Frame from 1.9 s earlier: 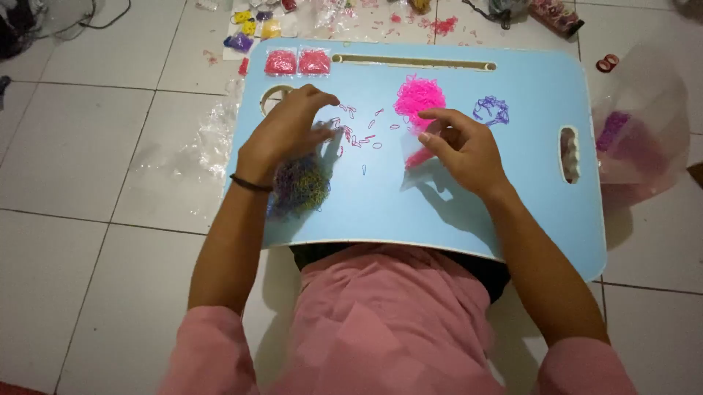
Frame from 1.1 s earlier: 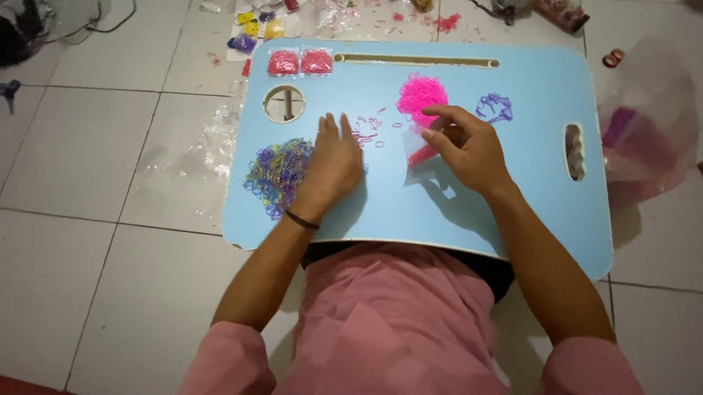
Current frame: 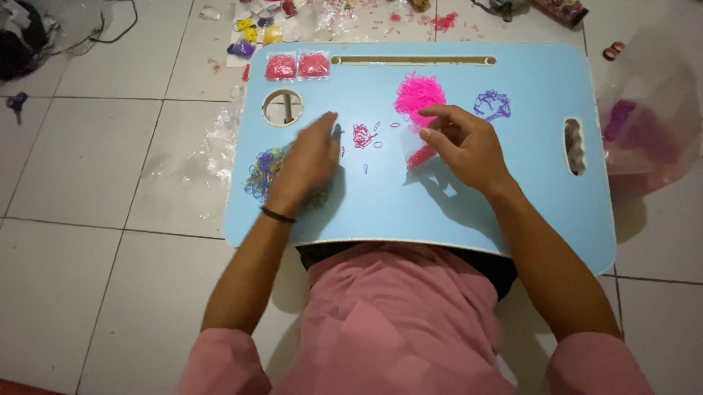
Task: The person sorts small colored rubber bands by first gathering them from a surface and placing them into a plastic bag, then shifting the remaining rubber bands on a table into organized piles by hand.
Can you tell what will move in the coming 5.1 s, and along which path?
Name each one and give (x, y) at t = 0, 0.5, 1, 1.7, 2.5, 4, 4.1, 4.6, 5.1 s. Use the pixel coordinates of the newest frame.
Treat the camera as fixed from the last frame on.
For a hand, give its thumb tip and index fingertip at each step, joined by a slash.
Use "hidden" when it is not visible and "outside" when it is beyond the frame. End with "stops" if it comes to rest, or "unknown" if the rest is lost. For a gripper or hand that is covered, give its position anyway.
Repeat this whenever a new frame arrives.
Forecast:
small bunch of red rubber bands: (361, 135) (373, 129) (369, 133) (363, 139) (414, 130) hidden hidden hidden hidden
left hand: (332, 142)/(337, 116) (368, 137)/(372, 102) (375, 154)/(390, 138) (363, 138)/(371, 132) (412, 128)/(422, 117) (364, 159)/(367, 148) (360, 150)/(363, 142) (394, 122)/(405, 114) (405, 132)/(417, 124)
right hand: (426, 131)/(421, 114) (429, 130)/(424, 113) (430, 133)/(425, 115) (406, 165)/(413, 120) stops

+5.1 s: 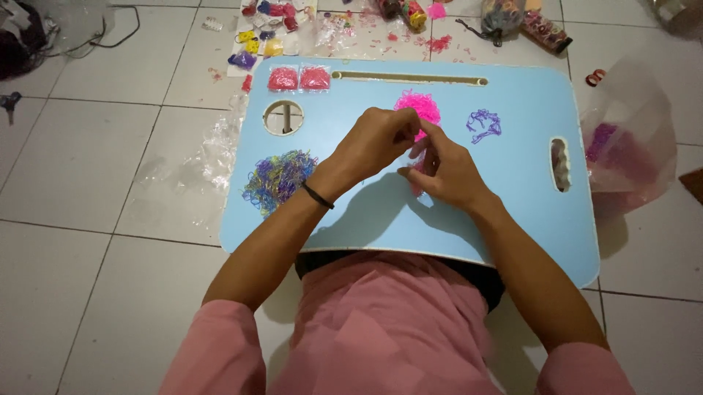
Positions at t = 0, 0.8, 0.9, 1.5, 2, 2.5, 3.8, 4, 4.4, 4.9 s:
left hand: (404, 141)/(415, 133) (407, 142)/(417, 133) (405, 139)/(420, 130) (373, 150)/(390, 144) (354, 159)/(362, 157) (357, 155)/(352, 154) (396, 124)/(397, 120) (376, 157)/(370, 150) (389, 131)/(383, 129) (411, 132)/(411, 113)

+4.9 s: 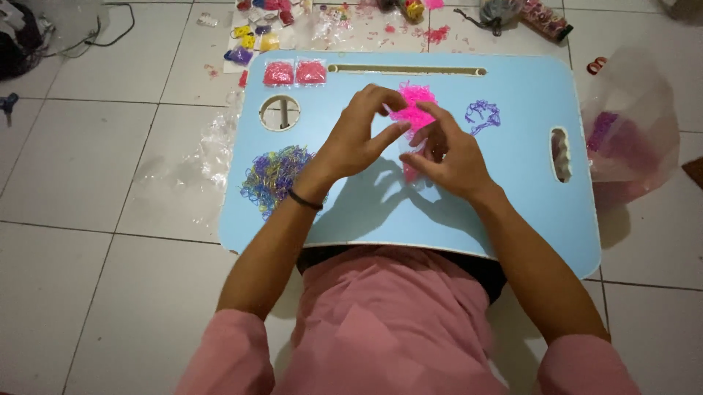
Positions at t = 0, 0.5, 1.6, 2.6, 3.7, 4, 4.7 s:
small clear plastic bag of red rubber bands: (413, 162) (410, 128) (412, 138) (411, 137) (411, 152) (410, 155) (405, 143)
left hand: (408, 124)/(407, 105) (405, 135)/(401, 124) (403, 120)/(406, 118) (403, 127)/(402, 117) (411, 138)/(412, 134) (408, 135)/(408, 132) (402, 129)/(403, 127)
right hand: (406, 158)/(420, 103) (417, 141)/(419, 136) (427, 122)/(426, 125) (426, 126)/(426, 118) (421, 138)/(420, 137) (421, 141)/(419, 140) (421, 134)/(420, 131)

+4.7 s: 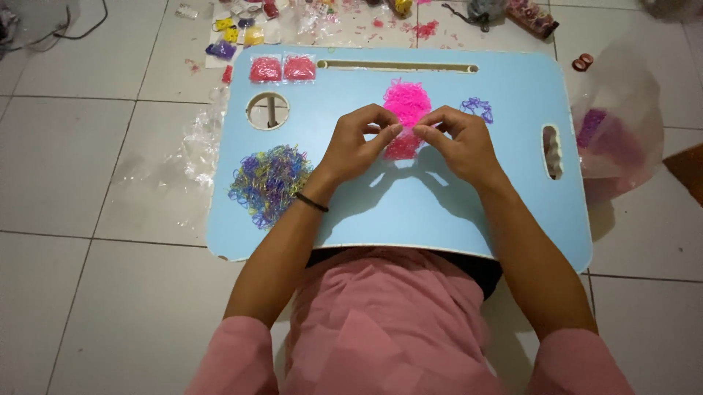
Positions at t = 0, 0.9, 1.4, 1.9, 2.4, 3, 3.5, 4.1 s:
small clear plastic bag of red rubber bands: (402, 143) (411, 135) (313, 67) (281, 71) (297, 71) (280, 70) stops
pile of mixed blue, yellow and purple rubber bands: (269, 184) (269, 184) (269, 184) (269, 184) (269, 184) (269, 184) (286, 190) (261, 183)
left hand: (399, 129)/(400, 126) (389, 112)/(390, 105) (293, 65)/(296, 60) (270, 64)/(263, 69) (319, 82)/(319, 59) (293, 64)/(283, 19) (297, 199)/(268, 159) (297, 185)/(286, 152)
right hand: (417, 133)/(416, 130) (429, 121)/(430, 120) (432, 124)/(433, 105) (430, 124)/(429, 108) (429, 126)/(428, 109) (429, 129)/(429, 111) (409, 144)/(408, 127) (335, 213)/(327, 177)

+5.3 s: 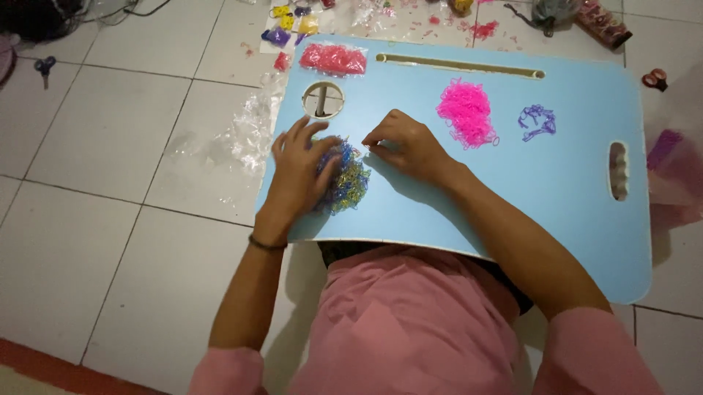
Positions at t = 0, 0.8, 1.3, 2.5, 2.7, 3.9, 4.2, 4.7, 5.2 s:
left hand: (340, 158)/(342, 142) (369, 134)/(368, 131) (354, 142)/(354, 141) (452, 99)/(449, 77) (457, 95)/(452, 71) (370, 191)/(352, 146) (379, 192)/(368, 145) (285, 50)/(293, 53) (288, 64)/(298, 68)
right hand: (371, 147)/(367, 145) (386, 145)/(382, 129) (430, 113)/(429, 106) (440, 133)/(471, 80) (453, 119)/(463, 80) (441, 133)/(449, 99) (436, 138)/(440, 104) (407, 186)/(399, 149) (451, 148)/(480, 86)

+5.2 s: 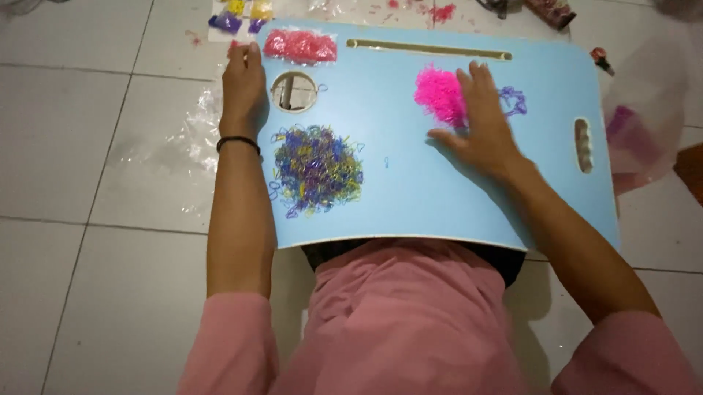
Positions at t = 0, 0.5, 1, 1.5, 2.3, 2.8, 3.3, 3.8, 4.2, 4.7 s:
pile of bright pink rubber bands: (440, 95) (421, 85) (433, 94) (433, 94) (416, 84) (381, 80) (386, 82) (377, 79) (388, 83) (388, 83)
single purple rubber band: (323, 88) (323, 88) (323, 88) (323, 88) (323, 88) (323, 88) (323, 88) (323, 88) (338, 109) (359, 138)
right hand: (430, 135)/(455, 71) (414, 80)/(414, 68) (495, 101)/(500, 86) (486, 113)/(497, 99) (400, 89)/(412, 62) (369, 81)/(375, 65) (373, 83)/(392, 63) (358, 73)/(376, 54) (329, 111)/(313, 93) (365, 137)/(360, 133)

